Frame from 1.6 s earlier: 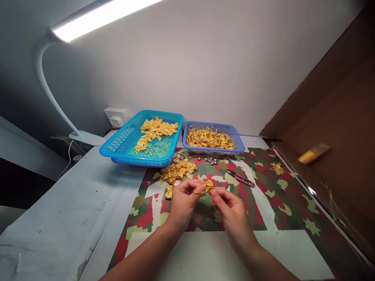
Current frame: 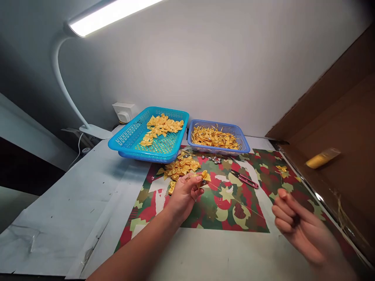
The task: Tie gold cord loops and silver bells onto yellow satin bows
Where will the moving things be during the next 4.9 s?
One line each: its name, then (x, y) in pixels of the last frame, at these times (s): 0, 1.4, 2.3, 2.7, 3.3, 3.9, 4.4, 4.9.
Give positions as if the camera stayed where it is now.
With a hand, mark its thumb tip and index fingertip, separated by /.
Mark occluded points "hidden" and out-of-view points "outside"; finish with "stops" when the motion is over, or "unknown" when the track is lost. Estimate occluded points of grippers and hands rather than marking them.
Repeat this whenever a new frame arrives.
yellow satin bow with gold cord loop and silver bell: (204, 177) (214, 191) (213, 188) (214, 191) (216, 194) stops
left hand: (204, 177)/(199, 179) (213, 191)/(205, 194) (212, 187)/(206, 190) (212, 191)/(210, 196) (213, 200)/(214, 199) (213, 201)/(213, 201) (214, 199)/(213, 201) (218, 193)/(209, 199)
right hand: (285, 193)/(287, 202) (223, 164)/(223, 171) (228, 190)/(225, 194) (224, 200)/(219, 202) (224, 201)/(219, 203) (224, 201)/(219, 203) (222, 199)/(218, 201) (222, 197)/(219, 202)

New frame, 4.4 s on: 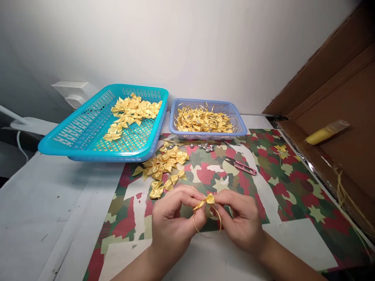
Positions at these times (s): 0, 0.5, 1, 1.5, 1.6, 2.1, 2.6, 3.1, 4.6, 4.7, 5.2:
left hand: (205, 205)/(202, 213) (209, 199)/(198, 208) (209, 200)/(198, 208) (210, 199)/(197, 208) (211, 199)/(197, 208) (208, 195)/(197, 206) (208, 194)/(195, 205) (207, 195)/(194, 206) (207, 196)/(198, 204) (206, 195)/(199, 204) (206, 197)/(201, 206)
right hand: (215, 203)/(210, 208) (215, 198)/(211, 207) (222, 201)/(213, 207) (223, 202)/(212, 205) (222, 201)/(211, 205) (221, 202)/(209, 203) (221, 200)/(211, 202) (223, 200)/(208, 201) (204, 200)/(205, 204) (204, 200)/(204, 203) (206, 196)/(204, 199)

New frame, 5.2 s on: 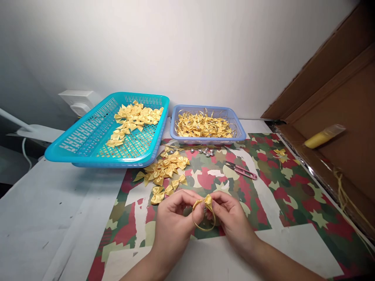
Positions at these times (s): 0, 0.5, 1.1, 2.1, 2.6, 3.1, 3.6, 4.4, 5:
yellow satin bow with gold cord loop and silver bell: (207, 201) (206, 200) (200, 194) (198, 192) (195, 185) (199, 214) (189, 188) (198, 187) (196, 186)
left hand: (206, 202)/(202, 212) (204, 200)/(200, 208) (197, 197)/(197, 205) (196, 192)/(195, 199) (192, 187)/(190, 196) (192, 220)/(189, 239) (185, 189)/(179, 197) (197, 184)/(192, 188) (196, 186)/(192, 188)
right hand: (207, 201)/(205, 204) (207, 202)/(203, 212) (221, 200)/(216, 198) (204, 189)/(202, 195) (240, 172)/(236, 177) (258, 235)/(252, 246) (221, 202)/(219, 207) unknown

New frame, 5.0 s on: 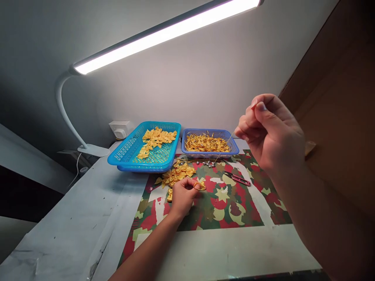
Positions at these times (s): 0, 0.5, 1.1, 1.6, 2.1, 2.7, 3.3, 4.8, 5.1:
yellow satin bow with gold cord loop and silver bell: (202, 186) (202, 186) (208, 188) (211, 193) (212, 197) stops
left hand: (201, 185)/(198, 188) (205, 186)/(199, 189) (207, 187)/(201, 187) (214, 197)/(209, 195) (212, 196)/(210, 197) (211, 197)/(211, 198) (212, 195)/(210, 196) (217, 196)/(213, 198) (217, 194)/(213, 196)
right hand: (252, 99)/(260, 110) (267, 121)/(272, 129) (266, 158)/(262, 158) (214, 195)/(214, 202) (216, 201)/(217, 208) (219, 203)/(220, 210) (220, 203)/(222, 210) stops

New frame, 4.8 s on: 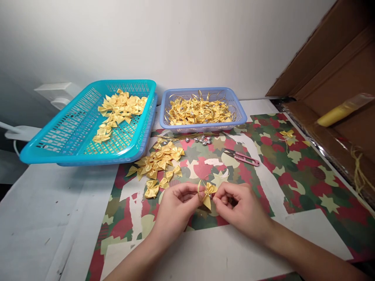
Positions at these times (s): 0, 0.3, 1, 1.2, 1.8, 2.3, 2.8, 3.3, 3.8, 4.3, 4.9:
left hand: (212, 194)/(207, 193) (212, 192)/(208, 191) (209, 190)/(204, 190) (208, 190)/(204, 190) (208, 188)/(203, 188) (208, 187)/(202, 188) (206, 187)/(203, 189) (208, 188)/(201, 186) (209, 192)/(202, 189) (207, 198)/(204, 203) (206, 194)/(205, 202)
right hand: (216, 201)/(220, 208) (217, 201)/(221, 209) (215, 200)/(220, 208) (216, 200)/(220, 208) (211, 200)/(214, 207) (210, 200)/(214, 207) (209, 198)/(213, 205) stops

